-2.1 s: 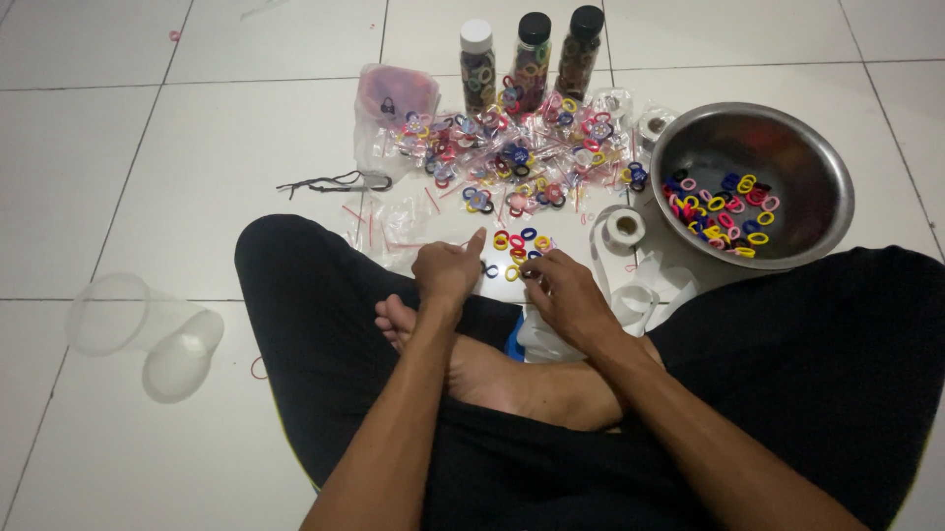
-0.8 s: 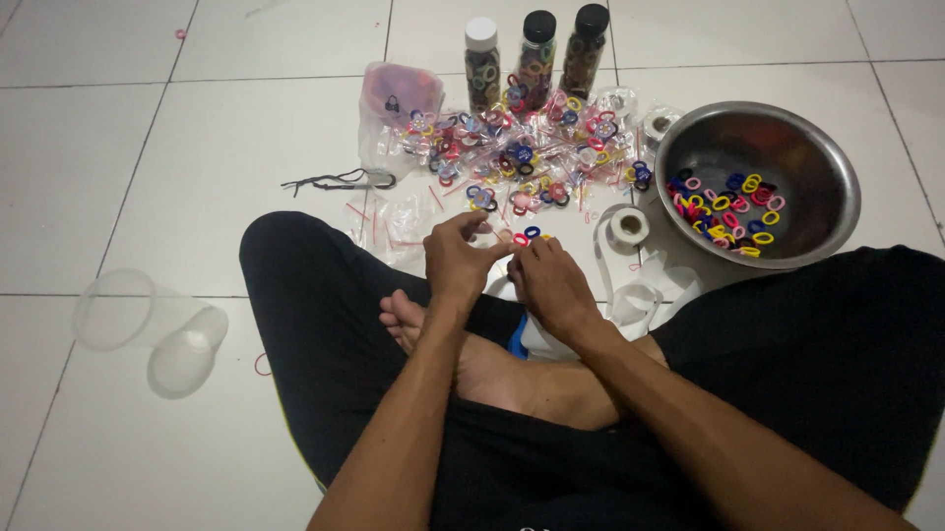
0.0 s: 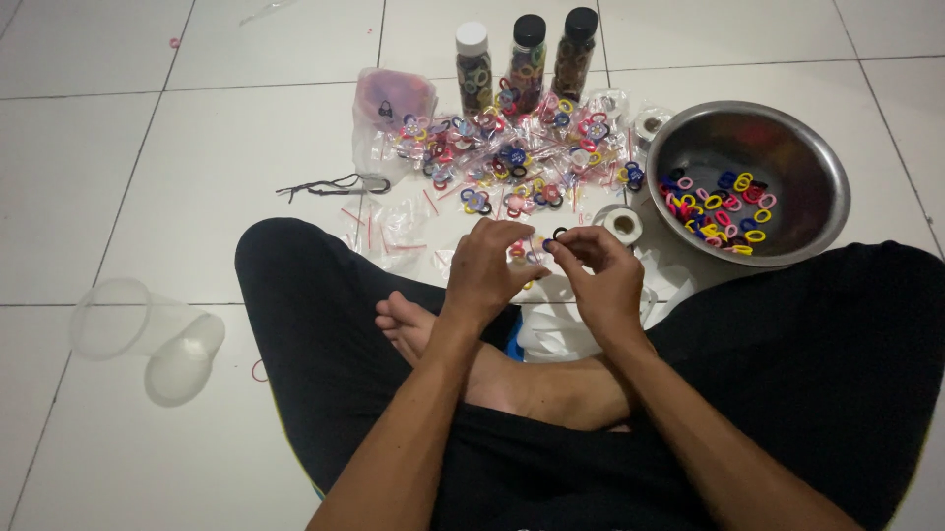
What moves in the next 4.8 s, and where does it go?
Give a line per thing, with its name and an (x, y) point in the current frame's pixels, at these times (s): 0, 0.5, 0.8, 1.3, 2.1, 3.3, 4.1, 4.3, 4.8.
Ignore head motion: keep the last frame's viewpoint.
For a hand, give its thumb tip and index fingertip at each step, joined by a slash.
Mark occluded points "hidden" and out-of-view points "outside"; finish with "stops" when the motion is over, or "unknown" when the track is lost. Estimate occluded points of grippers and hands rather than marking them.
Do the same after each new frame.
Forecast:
navy hair tie: (548, 245) (543, 241) (529, 254) (527, 247) (523, 236) (524, 224) (512, 231) (515, 230) hidden
black hair tie: (560, 233) (556, 231) (557, 231) (554, 236) (538, 240) (534, 242) hidden hidden hidden
left hand: (543, 274)/(533, 231) (541, 272)/(538, 226) (544, 274)/(545, 227) (540, 263)/(537, 217) (556, 260)/(511, 191) (529, 234)/(510, 224) (534, 248)/(511, 220) (533, 245)/(510, 218) (546, 272)/(548, 223)
right hand: (551, 247)/(560, 238) (549, 244)/(556, 235) (553, 240)/(558, 233) (551, 243)/(563, 230) (555, 239)/(548, 235) (546, 245)/(548, 235) (545, 243)/(555, 232) (547, 242)/(556, 230) (535, 250)/(541, 246)

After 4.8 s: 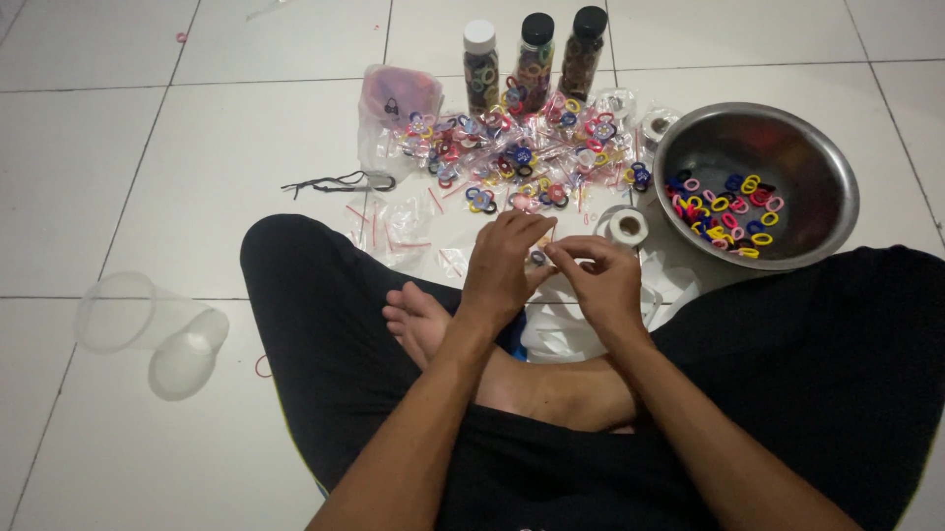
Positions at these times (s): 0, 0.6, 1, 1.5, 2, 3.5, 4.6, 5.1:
small clear zip bag: (540, 248) (490, 233) (502, 232) (509, 230) (524, 241) (532, 245) stops
pink hair tie: hidden (550, 248) (550, 245) (549, 242) (548, 238) (529, 245) (534, 233) (535, 229)
left hand: (553, 271)/(556, 222) (509, 232)/(479, 201) (528, 237)/(500, 198) (530, 243)/(505, 205) (536, 264)/(527, 226) (560, 268)/(541, 207) (540, 233)/(516, 223) (535, 230)/(512, 219)
right hand: (543, 249)/(549, 245) (604, 247)/(605, 236) (545, 251)/(541, 242) (552, 250)/(552, 245) (553, 235)/(556, 231) (558, 243)/(560, 236) (554, 242)/(562, 236) (550, 241)/(555, 233)

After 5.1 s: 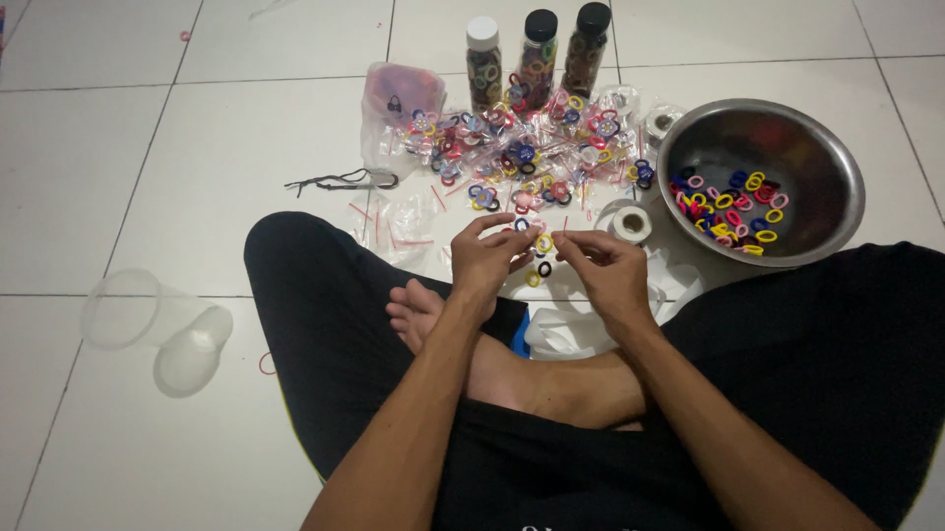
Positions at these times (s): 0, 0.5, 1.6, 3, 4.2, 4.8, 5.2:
small clear zip bag: (537, 237) (533, 238) (538, 259) (530, 250) (529, 261) (544, 277) (540, 281)
yellow hair tie: (543, 243) (540, 241) (543, 268) (540, 253) hidden hidden hidden
pink hair tie: (537, 227) (533, 233) hidden (523, 253) hidden hidden hidden
left hand: (538, 228)/(515, 217) (549, 249)/(519, 220) (546, 237)/(540, 235) (521, 225)/(516, 225) (527, 263)/(519, 245) (555, 244)/(550, 232) (560, 260)/(546, 228)
right hand: (553, 239)/(557, 230) (554, 239)/(554, 235) (549, 249)/(571, 205) (568, 230)/(580, 214) (595, 260)/(601, 253) (585, 253)/(597, 240) (560, 263)/(586, 248)

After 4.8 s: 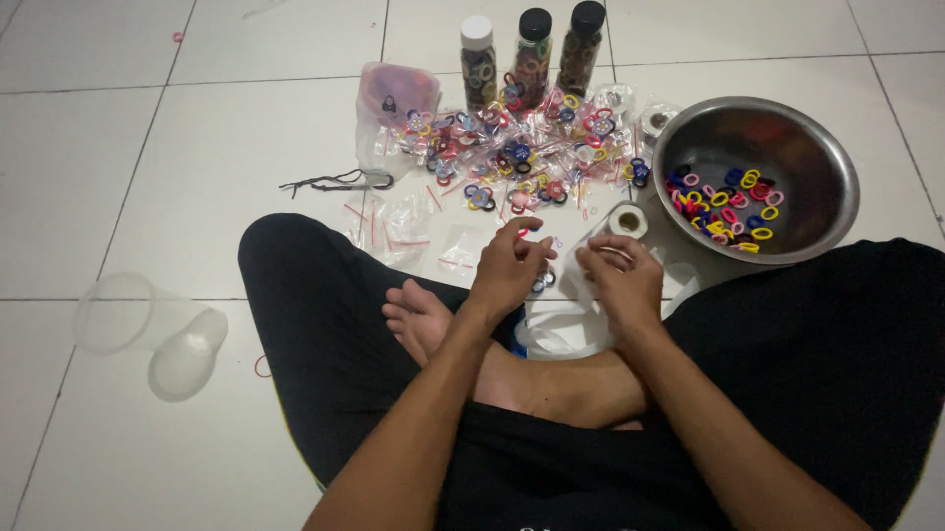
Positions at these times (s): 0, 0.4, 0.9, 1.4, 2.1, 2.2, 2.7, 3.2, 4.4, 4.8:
small clear zip bag: (540, 276) (536, 281) (534, 282) (535, 283) (538, 280) (538, 279) (540, 277) (539, 277) (541, 248) (533, 246)
round purple sticker: hidden hidden hidden (562, 249) (589, 225) (583, 227) (547, 245) (550, 245) (574, 214) (566, 226)
left hand: (551, 243)/(545, 231) (556, 259)/(542, 227) (556, 260)/(546, 224) (556, 261)/(549, 224) (592, 312)/(593, 307) (586, 309)/(586, 301) (550, 243)/(533, 233) (543, 251)/(533, 224) (533, 236)/(511, 217) (531, 237)/(523, 230)
right hand: (581, 252)/(593, 238) (556, 262)/(582, 247) (565, 253)/(571, 245) (568, 250)/(575, 245) (600, 231)/(599, 224) (587, 234)/(589, 225) (554, 250)/(566, 227) (550, 250)/(553, 242) (552, 256)/(584, 215) (569, 231)/(578, 225)

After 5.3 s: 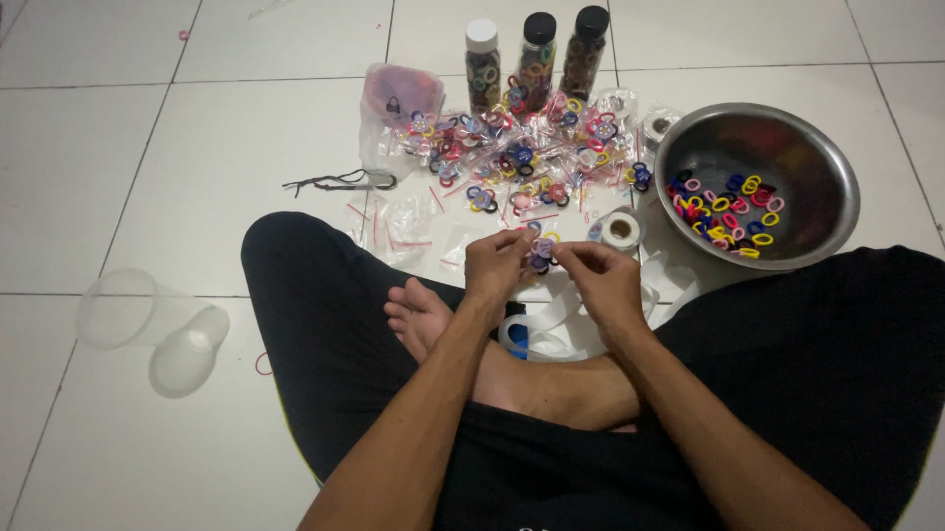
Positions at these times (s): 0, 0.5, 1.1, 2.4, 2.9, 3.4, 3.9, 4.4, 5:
small clear zip bag: (542, 248) (543, 249) (551, 250) (537, 254) (631, 177) stops
small clear zip bag: (455, 251) (455, 251) (455, 251) (455, 251) (455, 251) (455, 251) (464, 245) (476, 243) (532, 244)
round purple sticker: (545, 248) (544, 247) (552, 247) (536, 253) (581, 216) (633, 174) stops
left hand: (535, 235)/(533, 232) (540, 234)/(535, 233) (547, 235)/(545, 232) (481, 236)/(468, 218) (472, 248)/(474, 233) (483, 263)/(468, 244) (484, 246)/(463, 251) (467, 237)/(458, 233) (535, 239)/(531, 226)
right hand: (552, 247)/(557, 243) (554, 246)/(559, 243) (561, 247)/(570, 241) (553, 243)/(553, 231) (562, 259)/(553, 242) (595, 266)/(593, 255) (586, 267)/(582, 256) (558, 257)/(554, 250) (555, 247)/(554, 249)

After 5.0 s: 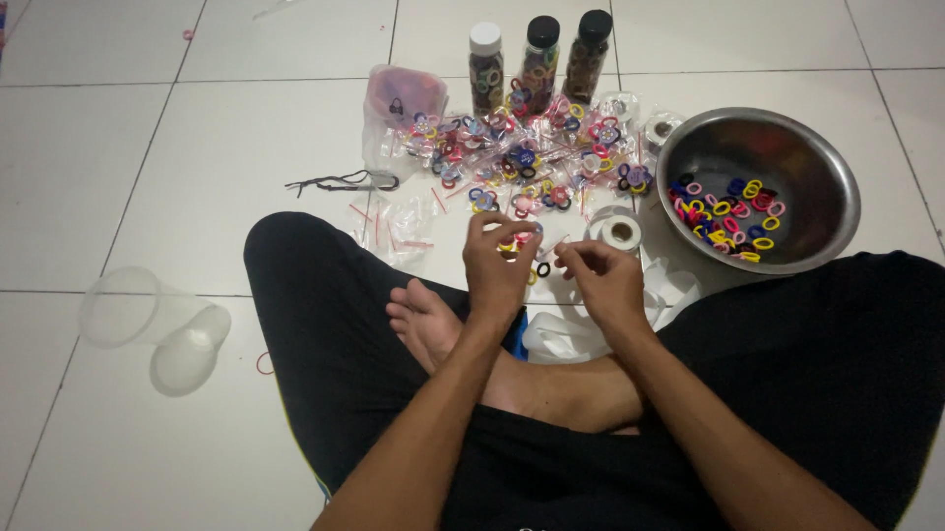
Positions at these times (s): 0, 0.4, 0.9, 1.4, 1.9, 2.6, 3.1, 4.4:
small clear zip bag: (537, 243) (565, 256) (562, 256) (550, 258) (555, 254) (565, 248) (554, 253) (479, 240)
left hand: (539, 239)/(535, 226) (567, 261)/(565, 235) (555, 258)/(555, 240) (543, 253)/(546, 245) (545, 249)/(548, 243) (564, 271)/(575, 221) (554, 263)/(564, 220) (495, 248)/(467, 220)
right hand: (559, 247)/(557, 249) (570, 239)/(569, 250) (558, 248)/(563, 252) (550, 253)/(552, 250) (562, 254)/(570, 253) (565, 248)/(571, 232) (561, 252)/(554, 242) (544, 254)/(533, 232)

